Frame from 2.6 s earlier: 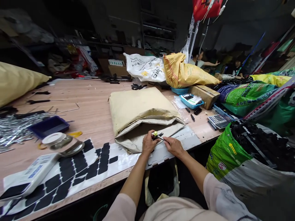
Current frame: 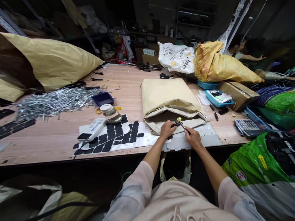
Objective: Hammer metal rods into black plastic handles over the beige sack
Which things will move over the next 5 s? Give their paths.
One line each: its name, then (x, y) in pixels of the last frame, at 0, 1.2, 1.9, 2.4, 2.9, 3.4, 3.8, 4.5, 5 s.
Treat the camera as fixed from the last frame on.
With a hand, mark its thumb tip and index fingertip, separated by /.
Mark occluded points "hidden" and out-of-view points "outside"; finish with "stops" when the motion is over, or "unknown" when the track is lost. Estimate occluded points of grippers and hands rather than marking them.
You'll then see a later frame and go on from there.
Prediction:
small hammer with yellow tip: (185, 129) (193, 124) (195, 124) (199, 127) (199, 126) (198, 127) (197, 126) (192, 124) (191, 124)
left hand: (176, 127)/(177, 124) (173, 159)/(175, 159) (181, 126)/(182, 126) unknown
right hand: (185, 131)/(183, 127) (191, 124)/(191, 126) (193, 124)/(193, 126) (199, 123)/(197, 123) (198, 123)/(195, 123) (197, 123)/(194, 123) (196, 123)/(194, 124) (191, 126)/(190, 127) (191, 126)/(189, 127)

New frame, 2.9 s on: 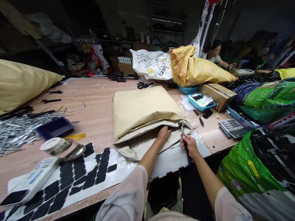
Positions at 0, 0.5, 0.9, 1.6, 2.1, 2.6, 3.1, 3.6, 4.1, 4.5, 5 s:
small hammer with yellow tip: (184, 139) (183, 140) (183, 140) (177, 139) (177, 138) (176, 138) (177, 138) (175, 143) (173, 145) (171, 143) (178, 138)
left hand: (172, 130)/(170, 130) (161, 143)/(161, 140) stops
right hand: (182, 136)/(181, 135) (181, 136)/(180, 136) (180, 137)/(179, 137) (176, 141)/(175, 143) (176, 140)/(174, 142) (176, 141)/(175, 142) (176, 141)/(174, 142) (175, 146)/(173, 140) (173, 147)/(170, 140) (172, 148)/(168, 140) (175, 138)/(175, 136)

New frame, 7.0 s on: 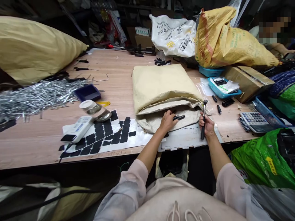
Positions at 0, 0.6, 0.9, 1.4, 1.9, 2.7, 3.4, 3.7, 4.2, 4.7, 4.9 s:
small hammer with yellow tip: (204, 118) (187, 129) (184, 128) (181, 127) (189, 125) (192, 128) (188, 129) (188, 130) (182, 133) (191, 133) (191, 133)
black plastic handle: (176, 118) (171, 122) (171, 122) (170, 121) (172, 122) hidden hidden hidden hidden hidden hidden
black plastic handle: hidden hidden hidden hidden (174, 123) (174, 123) (172, 127) (172, 126) (170, 126) (178, 159) hidden
left hand: (178, 120)/(177, 116) (169, 124)/(170, 120) (170, 125)/(171, 120) (170, 124)/(171, 121) (170, 124)/(171, 121) (178, 128)/(178, 126) (174, 126)/(175, 123) (174, 126)/(175, 123) (174, 126)/(175, 123) (180, 154)/(181, 149) (182, 163)/(183, 157)
right hand: (204, 115)/(202, 114) (188, 133)/(186, 127) (185, 132)/(183, 124) (182, 132)/(178, 124) (188, 126)/(187, 121) (191, 125)/(189, 122) (186, 134)/(186, 126) (187, 136)/(185, 128) (183, 137)/(181, 130) (190, 132)/(189, 126) (189, 133)/(189, 126)

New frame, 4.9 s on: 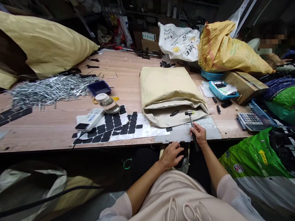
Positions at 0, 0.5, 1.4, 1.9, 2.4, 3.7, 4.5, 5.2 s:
small hammer with yellow tip: (193, 128) (192, 126) (188, 125) (195, 123) (195, 124) (198, 124) stops
black plastic handle: (174, 113) (174, 113) (177, 119) (177, 119) hidden hidden hidden hidden
left hand: (184, 154)/(185, 149) (175, 115)/(173, 112) (177, 120)/(178, 118) (177, 120)/(177, 118) (180, 150)/(182, 145) unknown
right hand: (192, 127)/(191, 122) (192, 127)/(190, 122) (187, 128)/(186, 122) (193, 123)/(193, 118) (193, 123)/(194, 118) (197, 121)/(198, 118) stops

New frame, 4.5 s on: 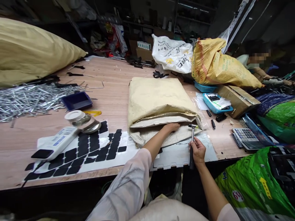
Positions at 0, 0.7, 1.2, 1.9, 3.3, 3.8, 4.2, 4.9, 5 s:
small hammer with yellow tip: (192, 144) (193, 142) (192, 149) (179, 152) (185, 145) (185, 145) (185, 145) (181, 147) (181, 147)
left hand: (182, 123)/(183, 121) (171, 138)/(167, 136) (169, 144)/(168, 140) (169, 143)/(170, 140) (167, 139)/(168, 135) (166, 137)/(165, 137) (169, 142)/(168, 139) stops
right hand: (191, 140)/(192, 134) (192, 140)/(191, 134) (190, 148)/(190, 139) (179, 158)/(177, 149) (184, 148)/(183, 140) (183, 148)/(182, 141) (184, 148)/(183, 140) (180, 152)/(180, 144) (180, 153)/(180, 144)

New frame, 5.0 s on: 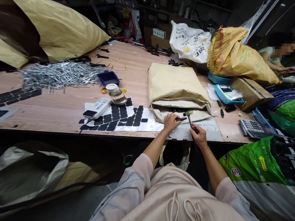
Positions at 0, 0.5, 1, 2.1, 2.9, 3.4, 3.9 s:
small hammer with yellow tip: (191, 125) (195, 128) (196, 128) (191, 125) (196, 127) stops
black plastic handle: hidden (186, 113) (186, 113) (181, 118) (182, 119) hidden hidden
black plastic handle: hidden (181, 111) (181, 111) (181, 111) (181, 111) (181, 111) (183, 116)
left hand: (180, 121)/(180, 119) (180, 121)/(180, 119) (187, 137)/(186, 134) (180, 120)/(181, 118) (180, 121)/(181, 118) (185, 142)/(188, 138) (182, 118)/(181, 118)
right hand: (190, 129)/(190, 123) (194, 126)/(194, 121) (196, 126)/(195, 121) (190, 129)/(190, 123) (195, 126)/(194, 121) stops

